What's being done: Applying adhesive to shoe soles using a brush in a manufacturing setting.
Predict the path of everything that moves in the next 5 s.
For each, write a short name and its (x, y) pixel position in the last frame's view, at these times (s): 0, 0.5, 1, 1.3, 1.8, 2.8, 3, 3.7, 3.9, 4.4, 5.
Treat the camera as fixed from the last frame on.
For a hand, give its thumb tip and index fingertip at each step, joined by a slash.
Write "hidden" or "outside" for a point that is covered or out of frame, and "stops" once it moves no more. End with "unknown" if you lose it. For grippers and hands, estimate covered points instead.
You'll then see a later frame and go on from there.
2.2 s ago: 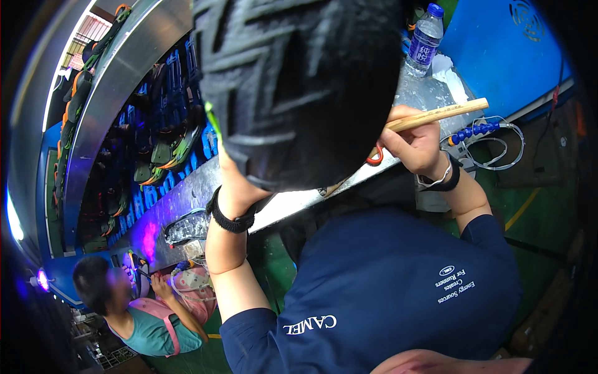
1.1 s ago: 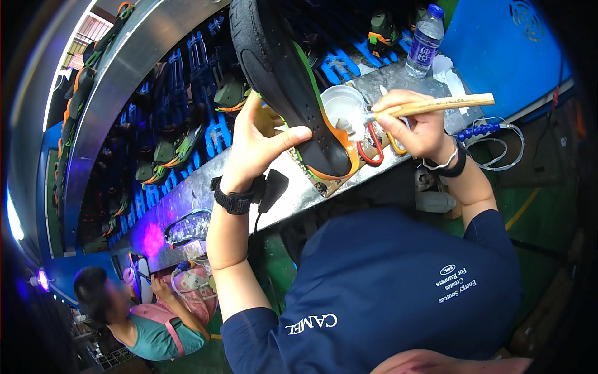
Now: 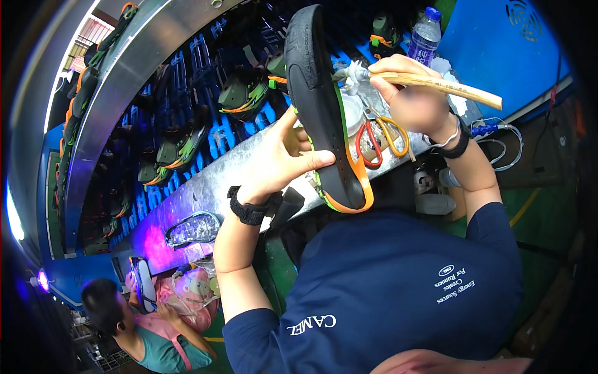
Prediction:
wooden-handled glue brush: (420, 83) (418, 128) (436, 137) (491, 136) (482, 145) (469, 114) (468, 112) (478, 121) (482, 132) (448, 108) (366, 87)
black shoe sole with orange and green trim: (322, 112) (315, 106) (303, 90) (304, 81) outside outside outside outside outside hidden hidden
black shoe sole with orange and green trim: hidden hidden hidden hidden outside (124, 18) (123, 18) outside outside (120, 23) (267, 211)
left hand: (334, 158)/(319, 99) (331, 147)/(310, 86) (326, 124)/(301, 75) (281, 54)/(314, 54) outside (116, 34)/(104, 39) (117, 31)/(105, 35) (119, 20)/(119, 2) outside unknown
right hand: (378, 82)/(376, 73) (375, 123)/(374, 117) (408, 147)/(405, 143) (466, 133)/(462, 126) (467, 141)/(464, 136) (459, 108)/(457, 106) (459, 107)/(456, 105) (457, 116)/(451, 110) (465, 126)/(460, 119) (421, 109)/(417, 104) (352, 102)/(352, 99)

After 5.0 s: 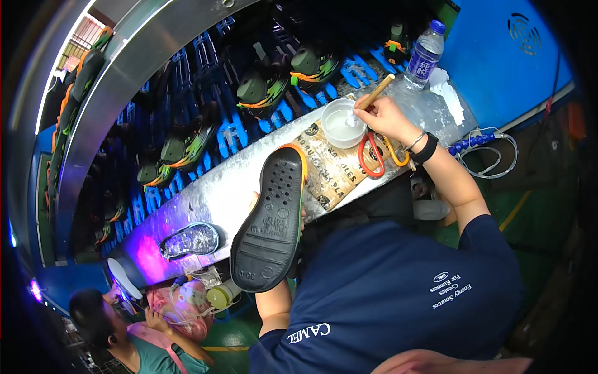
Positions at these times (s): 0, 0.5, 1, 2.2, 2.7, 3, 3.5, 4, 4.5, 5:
wooden-handled glue brush: (371, 98) (389, 100) (380, 118) (393, 125) (387, 126) (386, 122) (379, 128) (381, 155) (387, 186) (447, 148)
black shoe sole with orange and green trim: (271, 220) (291, 207) (301, 218) (305, 218) (309, 211) (310, 208) (306, 204) (303, 200) (292, 187) (226, 129)
left hand: (250, 194)/(294, 196) (266, 174)/(303, 171) (280, 172)/(315, 175) (287, 169)/(304, 158) (292, 167)/(302, 148) (293, 166)/(300, 142) unknown
right hand: (357, 113)/(357, 109) (364, 118)/(360, 110) (350, 135)/(345, 127) (362, 137)/(358, 130) (355, 139)/(352, 130) (353, 135)/(352, 128) (347, 141)/(346, 133) (345, 172)/(344, 167) (348, 203)/(345, 197) (429, 153)/(425, 143)

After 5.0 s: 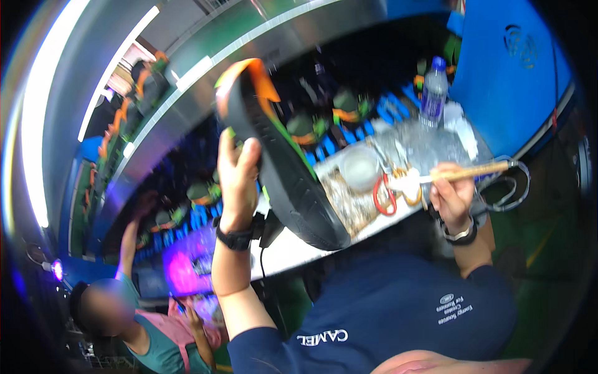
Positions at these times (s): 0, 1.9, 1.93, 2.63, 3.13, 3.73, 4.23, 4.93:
wooden-handled glue brush: (450, 175) (469, 170) (471, 171) (455, 172) (442, 164) (379, 137) (392, 160) (397, 172)
black shoe sole with orange and green trim: (278, 159) outside outside hidden hidden hidden hidden hidden
black shoe sole with orange and green trim: hidden (119, 86) (115, 84) (121, 73) (168, 172) (283, 225) (273, 160) (279, 161)
left hand: (253, 140)/(245, 121) (151, 77)/(128, 88) (143, 75)/(121, 88) (135, 62)/(109, 75) (128, 186)/(165, 137) (274, 243)/(285, 220) (305, 207)/(295, 178) (310, 213)/(300, 186)
right hand: (435, 181)/(432, 172) (461, 170)/(458, 165) (462, 171)/(459, 166) (453, 172)/(447, 164) (430, 172)/(425, 162) (368, 153)/(372, 150) (370, 179)/(368, 173) (372, 187)/(368, 181)

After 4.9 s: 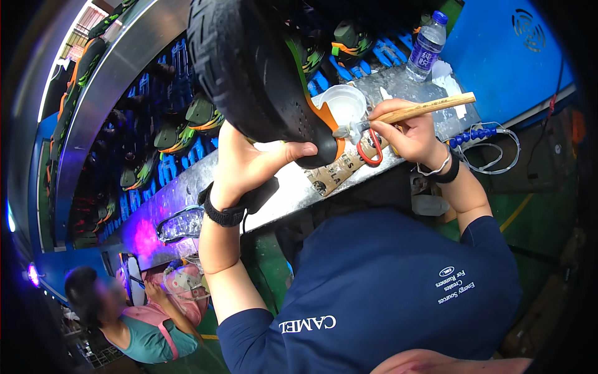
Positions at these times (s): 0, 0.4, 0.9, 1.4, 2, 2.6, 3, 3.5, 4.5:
wooden-handled glue brush: (406, 113) (415, 124) (411, 112) (408, 115) (410, 111) (418, 72) (429, 111) (492, 154) (462, 120)
black shoe sole with orange and green trim: (271, 84) (282, 89) (281, 84) (288, 91) (303, 98) (318, 111) (321, 109) hidden hidden
left hand: (311, 151)/(297, 116) (289, 150)/(281, 132) (319, 152)/(300, 109) (309, 128)/(293, 89) (319, 133)/(308, 98) (331, 147)/(319, 108) (329, 126)/(314, 98) unknown
right hand: (376, 127)/(372, 119) (383, 140)/(380, 131) (381, 122)/(379, 113) (376, 132)/(373, 124) (370, 123)/(370, 117) (373, 74)/(371, 65) (394, 115)/(393, 110) (480, 146)/(480, 141) (450, 116)/(448, 110)

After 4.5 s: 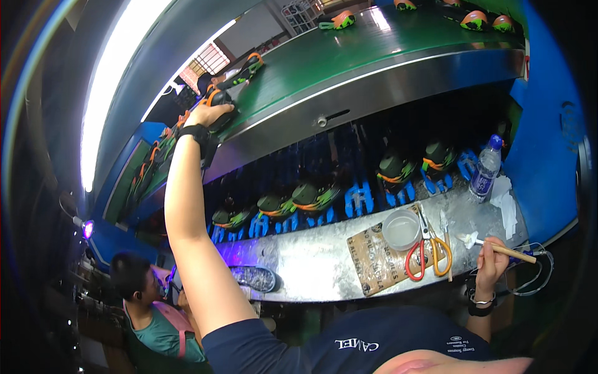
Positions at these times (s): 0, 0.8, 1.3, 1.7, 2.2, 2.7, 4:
wooden-handled glue brush: (498, 248) (492, 260) (430, 208) (433, 206) (436, 215) (435, 244) (441, 251)
black shoe sole with orange and green trim: (219, 108) (196, 99) (225, 213) (300, 257) (332, 213) (344, 210) (322, 202)
left hand: (232, 107)/(216, 112) (196, 98)/(190, 92) (185, 219)/(207, 189) (279, 256)/(310, 244) (334, 244)/(331, 214) (352, 259)/(347, 227) (355, 263)/(348, 241)
right hand: (488, 245)/(488, 239) (479, 257)/(480, 248) (414, 220)/(416, 217) (414, 219)/(415, 216) (416, 230)/(418, 225) (406, 256)/(404, 248) (416, 256)/(417, 249)

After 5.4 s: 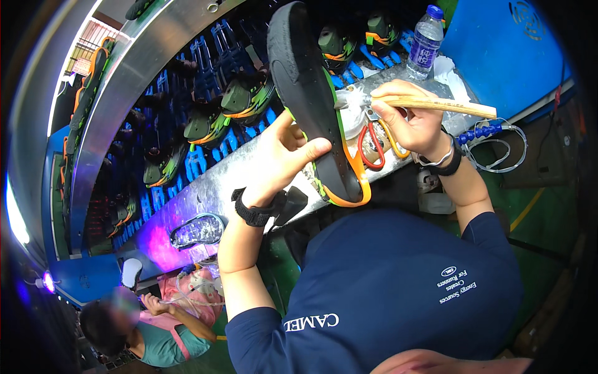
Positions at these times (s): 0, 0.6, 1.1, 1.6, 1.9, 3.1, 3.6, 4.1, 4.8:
wooden-handled glue brush: (418, 103) (419, 96) (469, 127) (489, 153) (484, 150) (464, 121) (463, 127) (375, 83) (380, 88)
black shoe sole with orange and green trim: (313, 108) (324, 115) (318, 100) hidden hidden hidden hidden hidden hidden
black shoe sole with orange and green trim: hidden hidden outside outside outside outside outside (267, 198) (280, 205)
left hand: (330, 144)/(318, 105) (338, 154)/(324, 108) (305, 92)/(309, 82) unknown
right hand: (377, 106)/(377, 97) (381, 91)/(381, 82) (455, 126)/(454, 113) (476, 149)/(474, 147) (471, 144)/(468, 143) (451, 117)/(447, 118) (443, 124)/(440, 119) (356, 98)/(357, 97) (354, 106)/(350, 96)

